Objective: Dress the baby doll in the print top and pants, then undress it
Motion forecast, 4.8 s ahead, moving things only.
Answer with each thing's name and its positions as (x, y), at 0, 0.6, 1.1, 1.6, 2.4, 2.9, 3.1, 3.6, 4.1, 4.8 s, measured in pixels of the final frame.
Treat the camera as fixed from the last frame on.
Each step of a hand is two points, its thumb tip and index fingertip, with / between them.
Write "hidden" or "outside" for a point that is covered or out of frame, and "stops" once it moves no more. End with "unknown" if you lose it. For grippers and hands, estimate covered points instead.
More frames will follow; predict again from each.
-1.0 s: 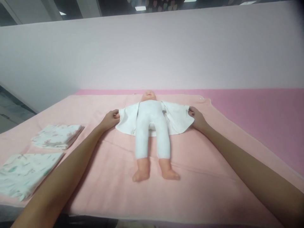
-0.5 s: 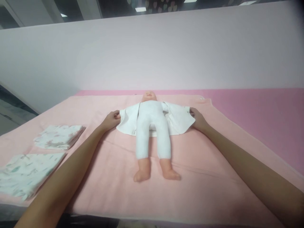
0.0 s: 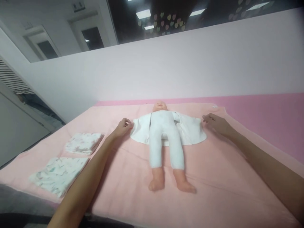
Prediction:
printed baby pants: (59, 174) (59, 174) (65, 173) (41, 177) hidden (175, 136) (177, 136) (194, 142) (187, 154) (191, 166)
left hand: (134, 124)/(132, 124) (122, 138)/(120, 140) (57, 171)/(44, 172) (34, 167)/(26, 167) unknown
right hand: (202, 118)/(205, 123) (200, 134)/(208, 135) unknown

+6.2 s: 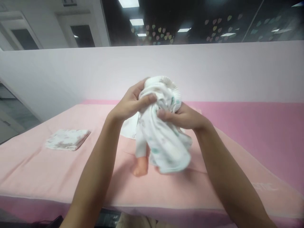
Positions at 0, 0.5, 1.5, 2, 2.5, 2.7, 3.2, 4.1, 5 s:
printed baby pants: (164, 125) (171, 118) (166, 125) (174, 119) (169, 127) (161, 151) (150, 180) (150, 179) (153, 161)
left hand: (158, 99)/(152, 96) (159, 104)/(155, 103) (149, 91)/(152, 100) (152, 127)/(152, 109) (154, 122)/(155, 119) (153, 155)/(153, 145) (138, 170)/(137, 172) (135, 173)/(137, 175) (134, 151)/(134, 146)
right hand: (157, 120)/(146, 112) (167, 98)/(157, 96) (163, 124)/(152, 113) (182, 100)/(173, 114) (169, 130)/(152, 114) (159, 161)/(142, 140) (150, 170)/(143, 167) (149, 173)/(146, 152) (150, 156)/(147, 147)

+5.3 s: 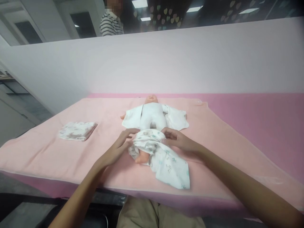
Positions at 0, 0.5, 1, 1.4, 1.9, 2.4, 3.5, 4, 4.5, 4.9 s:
printed baby pants: (158, 152) (160, 153) (160, 153) (159, 149) (158, 150) (160, 145) (158, 145) (159, 148) (159, 145) (159, 146)
left hand: (136, 139)/(141, 132) (166, 130)/(159, 132) (161, 129)/(157, 132) (160, 132)/(159, 130) (157, 136)/(160, 134) (157, 141)/(162, 136) (164, 135)/(165, 133) (161, 140)/(162, 136) (160, 140)/(163, 135) (153, 149)/(160, 143)
right hand: (162, 141)/(160, 140) (165, 137)/(160, 136) (163, 143)/(159, 144) (164, 140)/(156, 141) (166, 135)/(157, 136) (171, 136)/(159, 135) (168, 140)/(161, 140) (171, 157)/(160, 152) (170, 143)/(161, 144) (175, 148)/(160, 145)

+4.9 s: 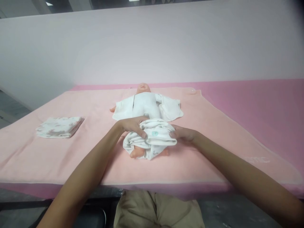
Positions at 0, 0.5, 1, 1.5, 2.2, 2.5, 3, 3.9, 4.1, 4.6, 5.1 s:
printed baby pants: (152, 137) (152, 137) (149, 138) (159, 154) (159, 155) (159, 155) (160, 153) (162, 155) (161, 150) (155, 135) (151, 134)
left hand: (145, 141)/(153, 134) (151, 135)/(151, 132) (152, 129)/(149, 134) (156, 156)/(157, 146) (158, 156)/(154, 143) (158, 153)/(154, 142) (163, 152)/(154, 140) (159, 155)/(152, 147) (161, 149)/(152, 143) (152, 137)/(152, 133) (143, 125)/(145, 127)
right hand: (169, 138)/(154, 136) (167, 138)/(152, 135) (154, 131)/(149, 130) (163, 155)/(161, 150) (166, 156)/(167, 151) (166, 150)/(168, 155) (168, 148)/(167, 153) (171, 152)/(169, 151) (168, 146)/(163, 142) (165, 138)/(171, 136) (166, 111)/(168, 122)

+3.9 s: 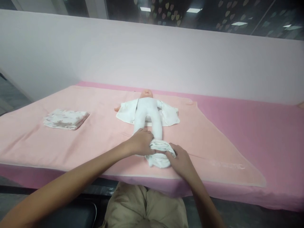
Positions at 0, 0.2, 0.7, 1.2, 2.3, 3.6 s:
printed baby pants: (159, 154) (159, 149) (155, 136) (152, 135) (152, 124) (149, 120)
left hand: (157, 153)/(151, 146) (159, 148)/(152, 143) (153, 137)/(153, 134) (147, 126)/(148, 128) (138, 107)/(142, 114) unknown
right hand: (167, 152)/(165, 152) (166, 146)/(161, 142) (164, 139)/(168, 138) (167, 117)/(167, 126) (160, 109)/(160, 116) (156, 102)/(155, 106)

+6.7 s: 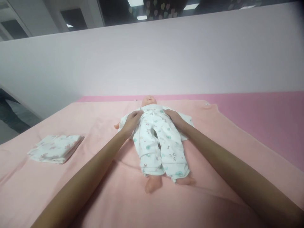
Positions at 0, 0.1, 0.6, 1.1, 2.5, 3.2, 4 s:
left hand: (144, 111)/(144, 115) (147, 110)/(145, 115) (145, 105)/(143, 111) (143, 110)/(145, 112) (142, 127)/(144, 110) (140, 121)/(143, 114) (138, 125)/(143, 115)
right hand: (162, 110)/(165, 116) (160, 110)/(166, 115) (156, 105)/(160, 108) (160, 109)/(166, 113) (167, 124)/(165, 121) (166, 115)/(166, 114) (164, 124)/(166, 121)

